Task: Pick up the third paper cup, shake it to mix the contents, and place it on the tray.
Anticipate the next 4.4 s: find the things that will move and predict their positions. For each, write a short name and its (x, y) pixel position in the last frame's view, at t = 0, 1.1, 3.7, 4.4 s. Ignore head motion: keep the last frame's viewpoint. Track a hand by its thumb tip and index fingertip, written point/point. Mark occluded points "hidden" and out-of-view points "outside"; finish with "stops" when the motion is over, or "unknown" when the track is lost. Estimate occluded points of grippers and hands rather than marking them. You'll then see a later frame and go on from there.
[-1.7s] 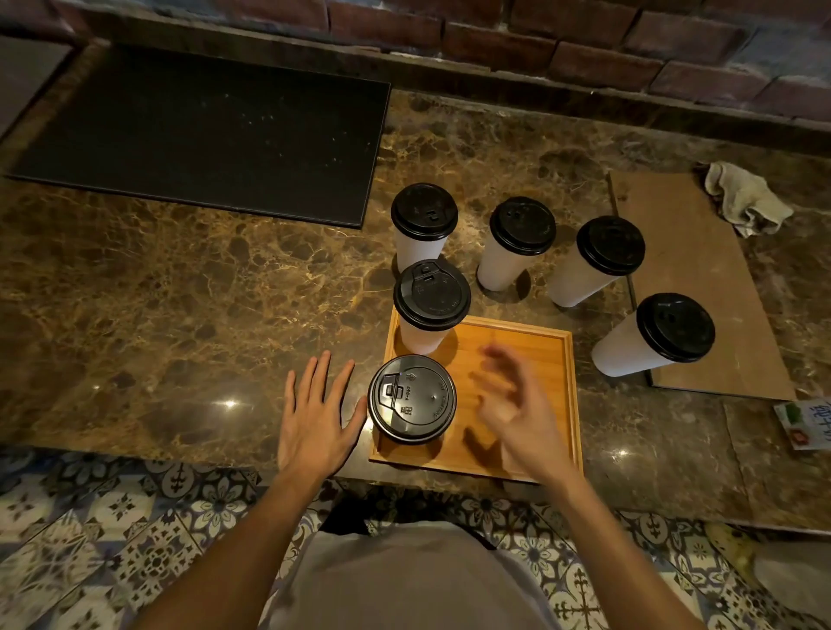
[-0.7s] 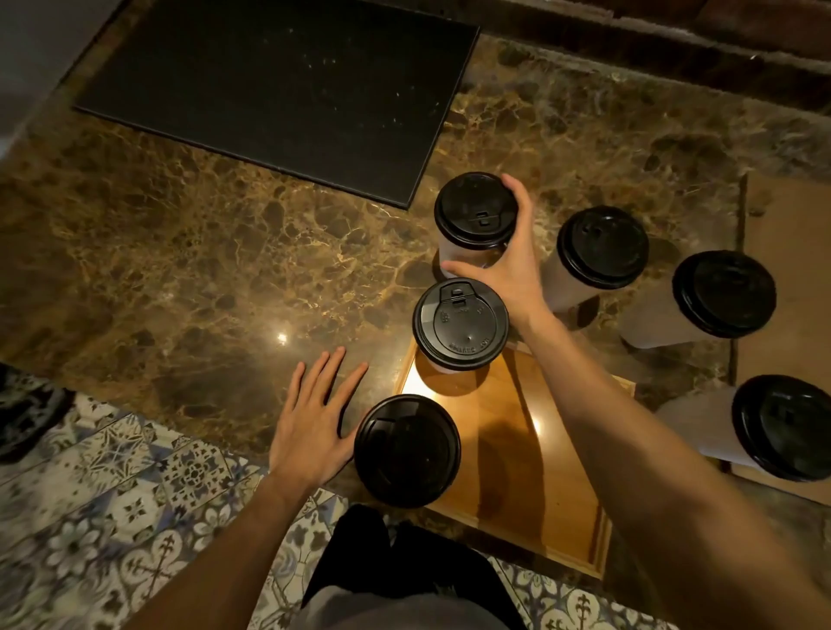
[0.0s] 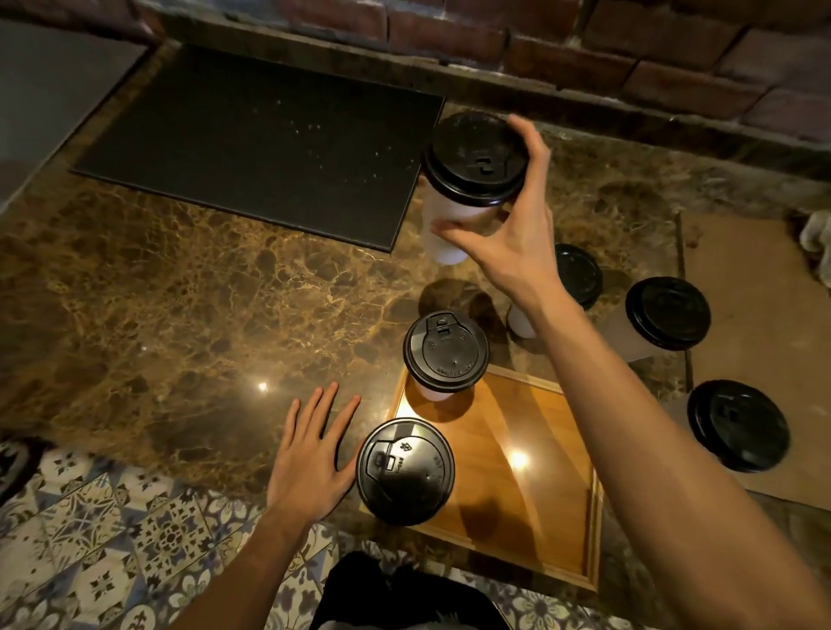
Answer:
white paper cup with black lid: (465, 188) hidden outside outside
left hand: (369, 442)/(352, 393) (324, 515)/(341, 437) outside/(567, 413) outside/(616, 476)

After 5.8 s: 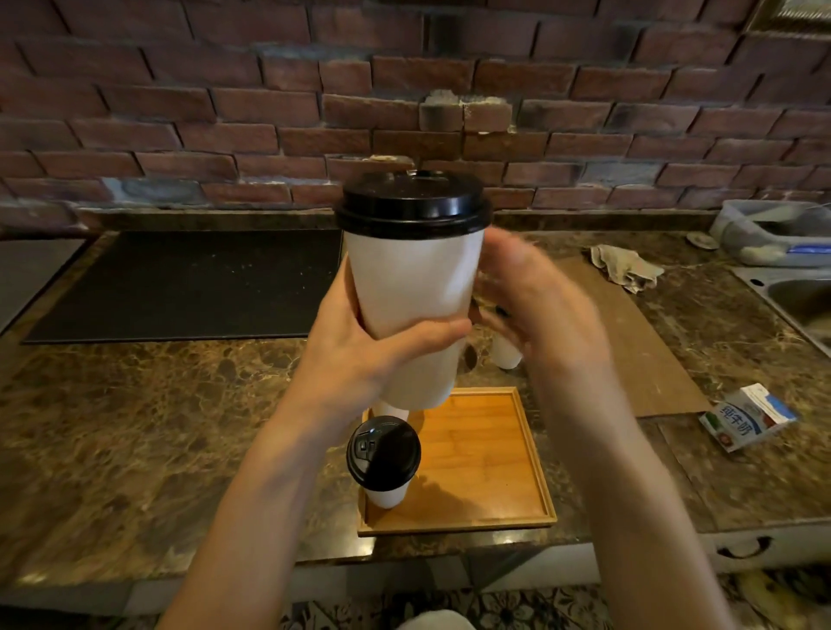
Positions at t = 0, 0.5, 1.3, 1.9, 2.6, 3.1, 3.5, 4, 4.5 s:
white paper cup with black lid: (414, 286) (439, 303) (453, 311) (443, 291) (453, 292) (462, 307) (462, 296) (466, 298) (474, 314)
left hand: (460, 335)/(419, 242) (472, 383)/(430, 268) (470, 403)/(474, 323) (473, 370)/(447, 317) (483, 387)/(466, 315) (479, 395)/(473, 326) (498, 391)/(469, 315) (487, 381)/(476, 316) (477, 393)/(489, 323)
right hand: (491, 261)/(455, 234) (400, 322)/(436, 265) (451, 319)/(421, 283) (412, 312)/(440, 259) (428, 325)/(438, 264) (446, 330)/(436, 278) (432, 324)/(448, 262) (437, 324)/(449, 265) (472, 332)/(444, 276)

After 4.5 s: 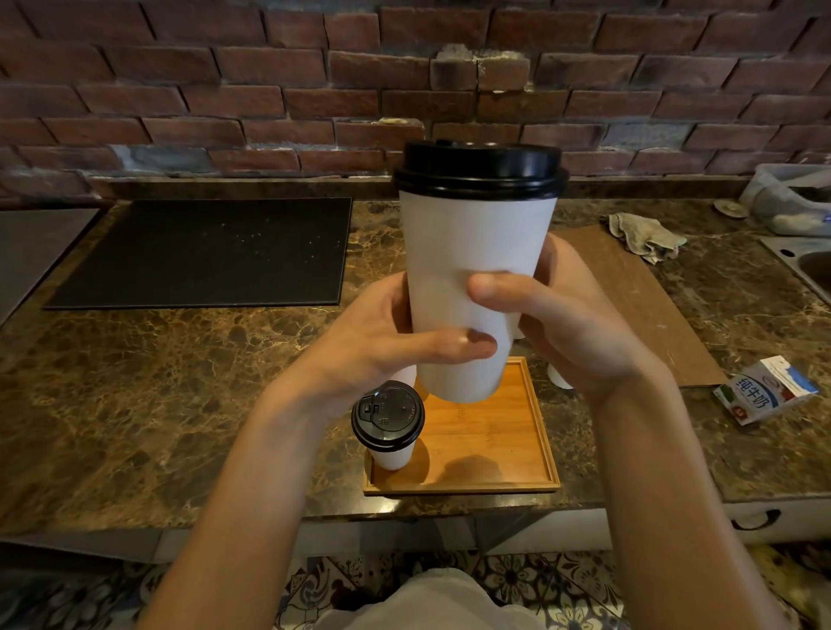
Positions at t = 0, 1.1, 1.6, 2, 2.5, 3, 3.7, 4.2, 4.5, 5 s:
white paper cup with black lid: (473, 266) (477, 253) (471, 251) (470, 247) (476, 242) (472, 251) (461, 245) (467, 244) (464, 260) (457, 240)
left hand: (473, 347)/(490, 278) (477, 337)/(484, 267) (479, 338)/(481, 269) (486, 324)/(465, 260) (489, 334)/(480, 254) (482, 344)/(482, 270) (481, 321)/(451, 254) (486, 327)/(475, 257) (480, 342)/(479, 265) (476, 321)/(450, 264)
right hand: (467, 282)/(442, 227) (459, 267)/(450, 217) (438, 264)/(445, 213) (416, 263)/(464, 205) (440, 264)/(457, 203) (438, 276)/(443, 217) (409, 250)/(466, 196) (429, 267)/(454, 201) (441, 278)/(440, 222) (403, 256)/(460, 200)

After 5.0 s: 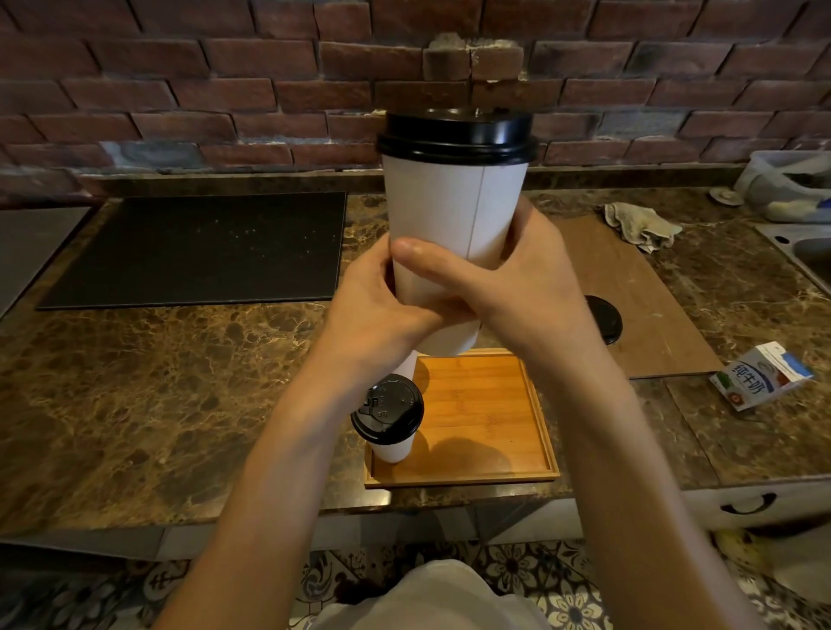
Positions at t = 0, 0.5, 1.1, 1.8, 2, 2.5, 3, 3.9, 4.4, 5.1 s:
left hand: (474, 311)/(447, 254) (489, 302)/(458, 227) (477, 321)/(469, 243) (475, 312)/(453, 240) (481, 325)/(468, 243) (470, 344)/(461, 261) (461, 320)/(447, 245) (464, 332)/(453, 249) (462, 312)/(444, 234) (458, 319)/(465, 247)
right hand: (399, 246)/(455, 188) (426, 234)/(455, 182) (429, 255)/(432, 198) (413, 250)/(447, 185) (424, 259)/(437, 197) (411, 283)/(429, 211) (390, 262)/(455, 186) (408, 271)/(440, 188) (396, 257)/(451, 186) (416, 268)/(423, 203)

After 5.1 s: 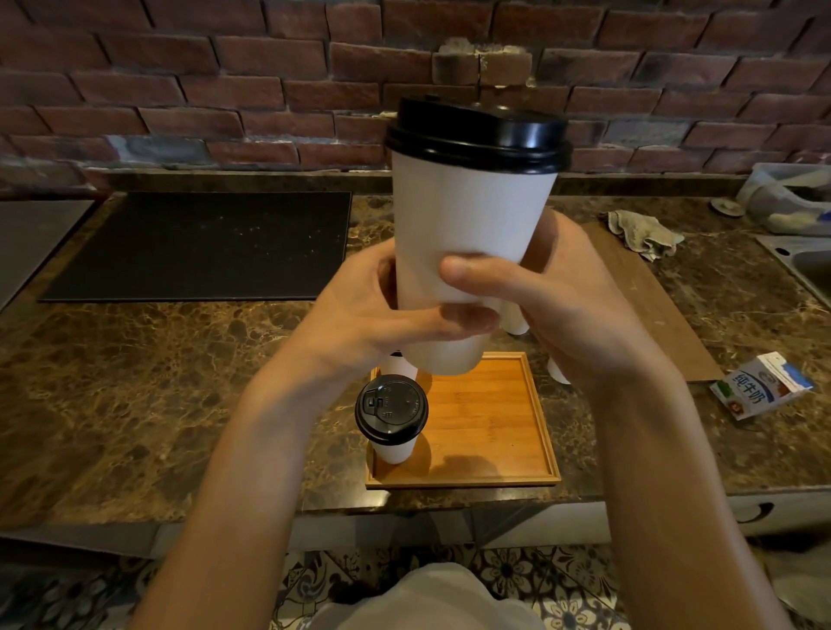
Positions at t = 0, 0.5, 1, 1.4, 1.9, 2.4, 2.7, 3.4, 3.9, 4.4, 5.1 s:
white paper cup with black lid: (466, 233) (460, 217) (469, 215) (474, 230) (462, 221) (463, 215) (461, 229) (456, 220) (466, 208) (465, 226) (453, 224)
left hand: (476, 321)/(483, 251) (476, 305)/(453, 236) (495, 313)/(467, 223) (494, 316)/(482, 238) (477, 305)/(454, 227) (482, 305)/(463, 232) (480, 310)/(471, 239) (475, 300)/(450, 228) (484, 291)/(463, 219) (489, 299)/(469, 234) (462, 309)/(442, 223)
right hand: (437, 269)/(441, 206) (405, 240)/(467, 179) (430, 249)/(457, 183) (452, 259)/(452, 198) (413, 247)/(466, 180) (429, 248)/(454, 184) (445, 259)/(441, 199) (408, 232)/(466, 174) (432, 231)/(462, 174) (445, 243)/(451, 193) (416, 251)/(465, 175)

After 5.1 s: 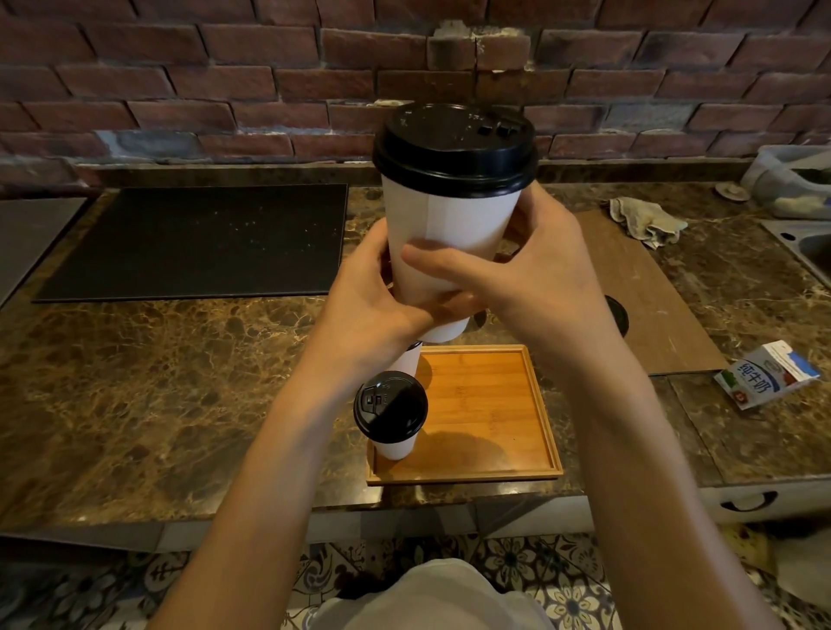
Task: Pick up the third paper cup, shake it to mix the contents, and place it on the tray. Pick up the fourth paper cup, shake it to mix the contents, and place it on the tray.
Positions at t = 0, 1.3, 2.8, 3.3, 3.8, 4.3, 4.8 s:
white paper cup with black lid: (448, 218) (481, 368) (457, 338) (457, 338) (457, 338) (457, 338) hidden
white paper cup with black lid: hidden (460, 280) (460, 280) (461, 271) (511, 157) (535, 308) (474, 379)
left hand: (458, 306)/(436, 217) (349, 418)/(327, 387) (367, 421)/(330, 383) (361, 430)/(330, 388) (353, 424)/(330, 389) (338, 414)/(324, 388) (486, 502)/(448, 330)
right hand: (409, 248)/(459, 167) (454, 390)/(489, 345) (455, 310)/(483, 273) (447, 293)/(471, 263) (486, 183)/(521, 138) (506, 365)/(541, 277) (421, 450)/(497, 326)

